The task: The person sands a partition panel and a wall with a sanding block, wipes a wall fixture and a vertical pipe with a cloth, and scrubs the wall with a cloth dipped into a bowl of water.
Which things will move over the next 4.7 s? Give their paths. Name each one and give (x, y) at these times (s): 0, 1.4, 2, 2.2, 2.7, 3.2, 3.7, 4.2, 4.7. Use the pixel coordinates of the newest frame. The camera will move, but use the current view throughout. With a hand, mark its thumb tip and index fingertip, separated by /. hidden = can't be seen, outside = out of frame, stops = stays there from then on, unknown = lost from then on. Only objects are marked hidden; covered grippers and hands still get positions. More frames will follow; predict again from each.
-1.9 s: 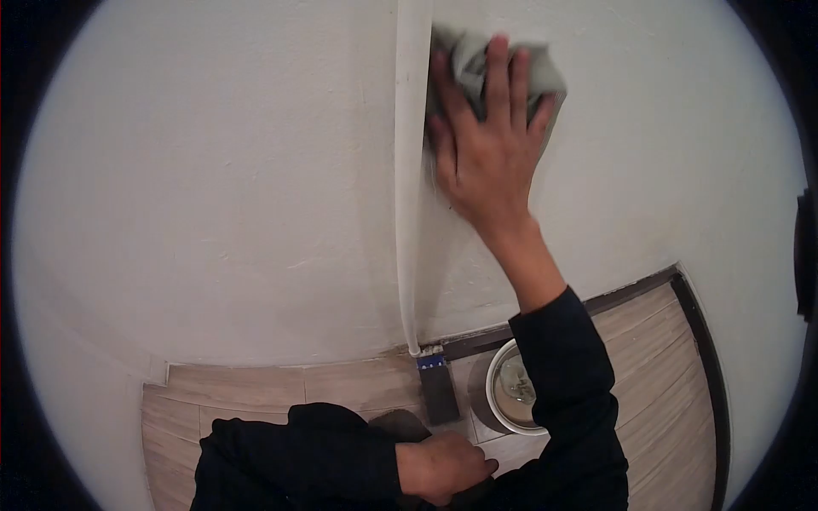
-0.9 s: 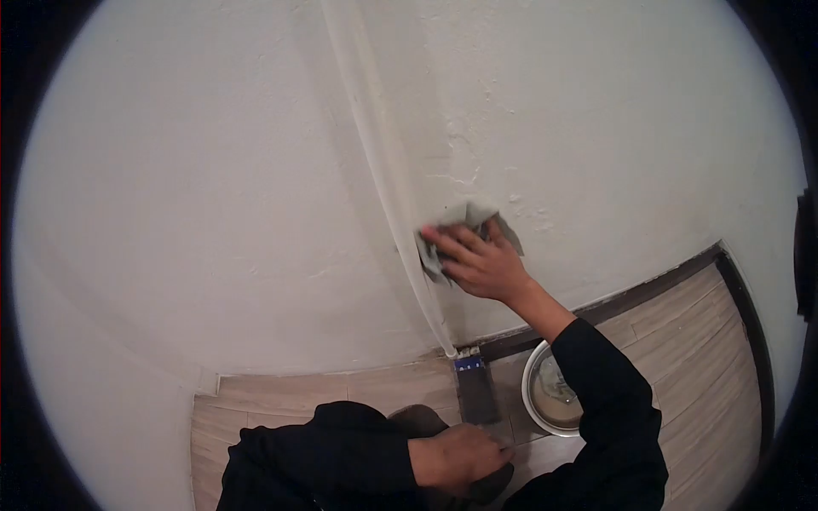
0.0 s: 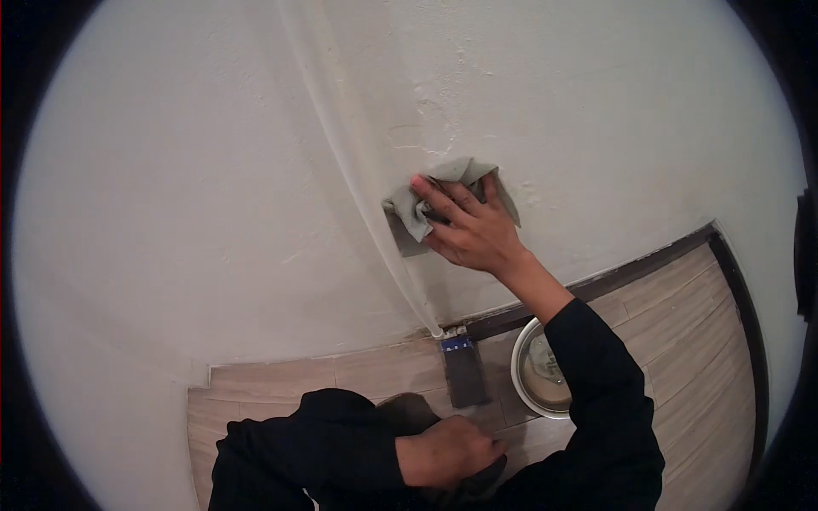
light gray-green cloth: (447, 202) (470, 146) (450, 228) (460, 239) (478, 208) (452, 212) (456, 214) (507, 215) (490, 246)
dark brown towel: (419, 419) (410, 423) (409, 419) (404, 420) (409, 420) (411, 417) (413, 419) (408, 433) (410, 430)
left hand: (461, 467)/(498, 442) (453, 473)/(488, 446) (453, 468)/(485, 445) (451, 467)/(483, 445) (457, 470)/(488, 445) (463, 462)/(488, 440) (467, 464)/(490, 445) (460, 480)/(480, 463) (460, 475)/(483, 456)
right hand: (423, 234)/(436, 224) (421, 188)/(441, 178) (422, 268)/(432, 256) (447, 266)/(456, 255) (446, 244)/(461, 230) (421, 250)/(433, 240) (431, 248)/(440, 233) (470, 244)/(482, 225) (472, 268)/(476, 262)

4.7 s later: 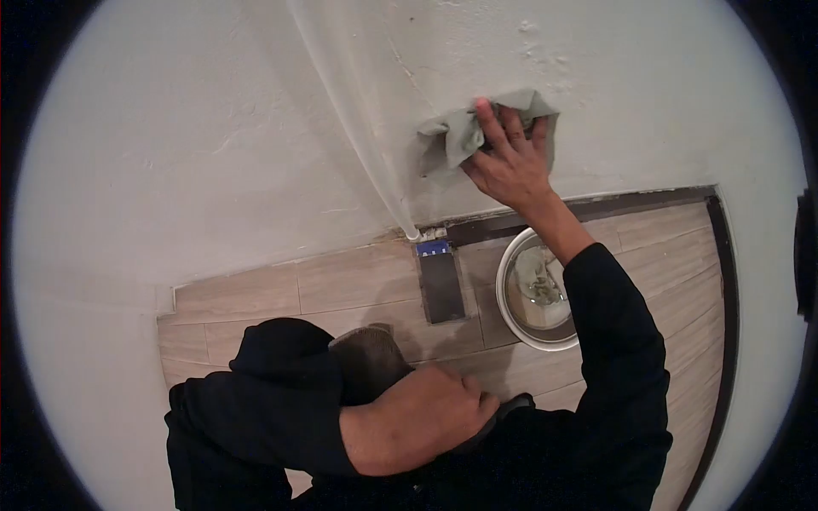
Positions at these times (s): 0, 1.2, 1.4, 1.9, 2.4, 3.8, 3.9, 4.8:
light gray-green cloth: (491, 130) (457, 136) (465, 171) (490, 153) (648, 107) (661, 103) (679, 116) (679, 121)
dark brown towel: (381, 363) (384, 359) (376, 357) (372, 351) (377, 348) (488, 417) (489, 417) (487, 411)
left hand: (443, 424)/(471, 400) (450, 420)/(479, 393) (440, 418)/(471, 390) (435, 416)/(464, 396) (435, 425)/(476, 392) (472, 438)/(498, 388) (473, 436)/(495, 387) (453, 417)/(498, 382)
right hand: (465, 156)/(472, 149) (439, 171)/(448, 164) (466, 195)/(463, 188) (484, 179)/(479, 162) (625, 100)/(657, 99) (637, 90)/(667, 94) (652, 95)/(676, 109) (648, 97)/(679, 110)

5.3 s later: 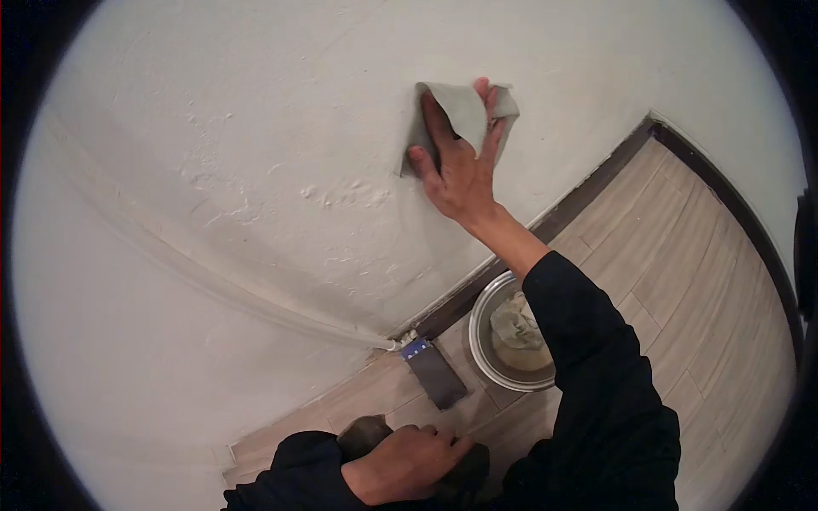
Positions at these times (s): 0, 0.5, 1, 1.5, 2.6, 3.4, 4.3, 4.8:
light gray-green cloth: (460, 120) (457, 138) (425, 133) (381, 214) (524, 354) (528, 357) (527, 354) (522, 333)
dark brown towel: (454, 473) (448, 479) (441, 477) (438, 469) (409, 474) (410, 472) (405, 477) (400, 476)
left hand: (431, 474)/(460, 442) (425, 483)/(453, 449) (417, 481)/(447, 447) (417, 479)/(442, 442) (388, 497)/(404, 459) (392, 487)/(405, 459) (388, 489)/(400, 464) (385, 483)/(394, 467)
right hand: (418, 149)/(421, 113) (429, 167)/(424, 124) (381, 172)/(402, 109) (382, 238)/(369, 224) (511, 360)/(513, 350) (524, 369)/(515, 359) (528, 365)/(527, 353) (522, 329)/(507, 316)

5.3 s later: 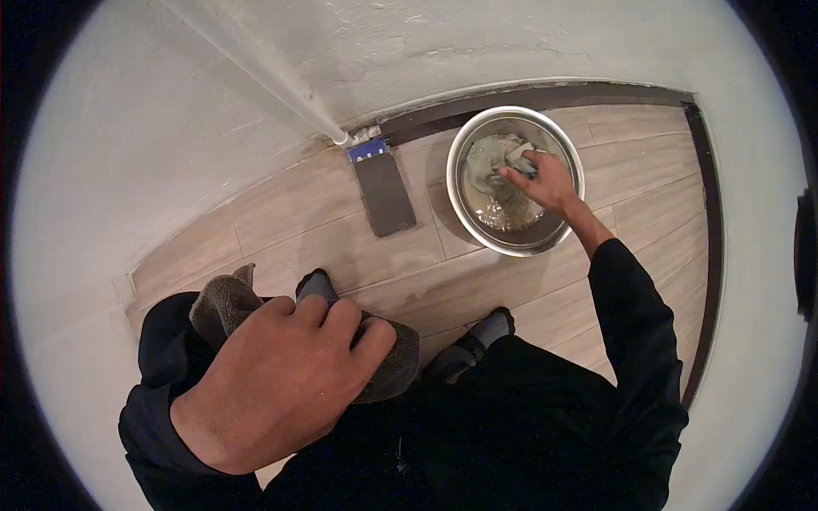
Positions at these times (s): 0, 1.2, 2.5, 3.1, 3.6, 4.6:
light gray-green cloth: (521, 166) (520, 177) (549, 110) (488, 77) (450, 92) (468, 76)
dark brown towel: (368, 358) (365, 360) (275, 360) (318, 346) (394, 299) (400, 277)
left hand: (346, 366)/(361, 338) (346, 371)/(357, 344) (309, 407)/(330, 373) (334, 401)/(371, 340) (382, 329)/(405, 265) (386, 293)/(397, 243)
right hand: (506, 167)/(519, 163) (511, 149)/(513, 138) (549, 89)/(547, 89) (470, 68)/(503, 76) (425, 83)/(454, 86) (468, 75)/(474, 77)

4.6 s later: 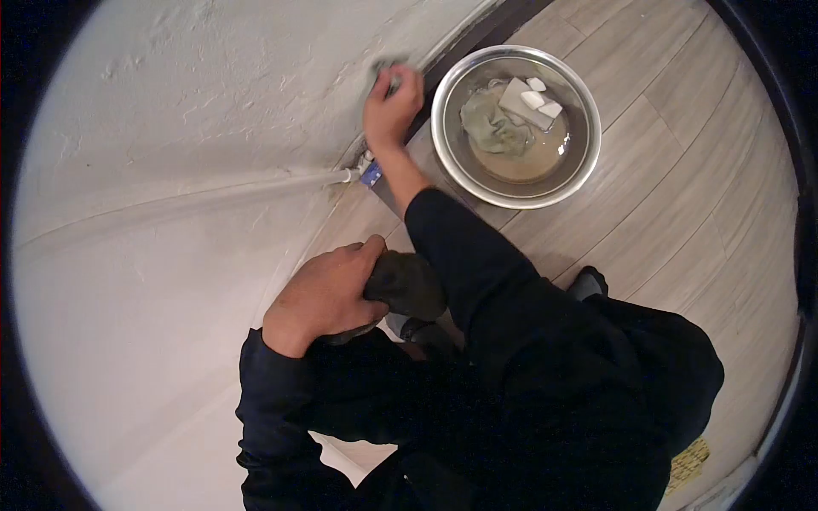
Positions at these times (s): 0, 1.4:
light gray-green cloth: (387, 74) (409, 89)
dark brown towel: (390, 289) (366, 289)
left hand: (380, 306)/(377, 262) (356, 312)/(346, 272)
right hand: (387, 73)/(393, 71) (413, 72)/(416, 71)

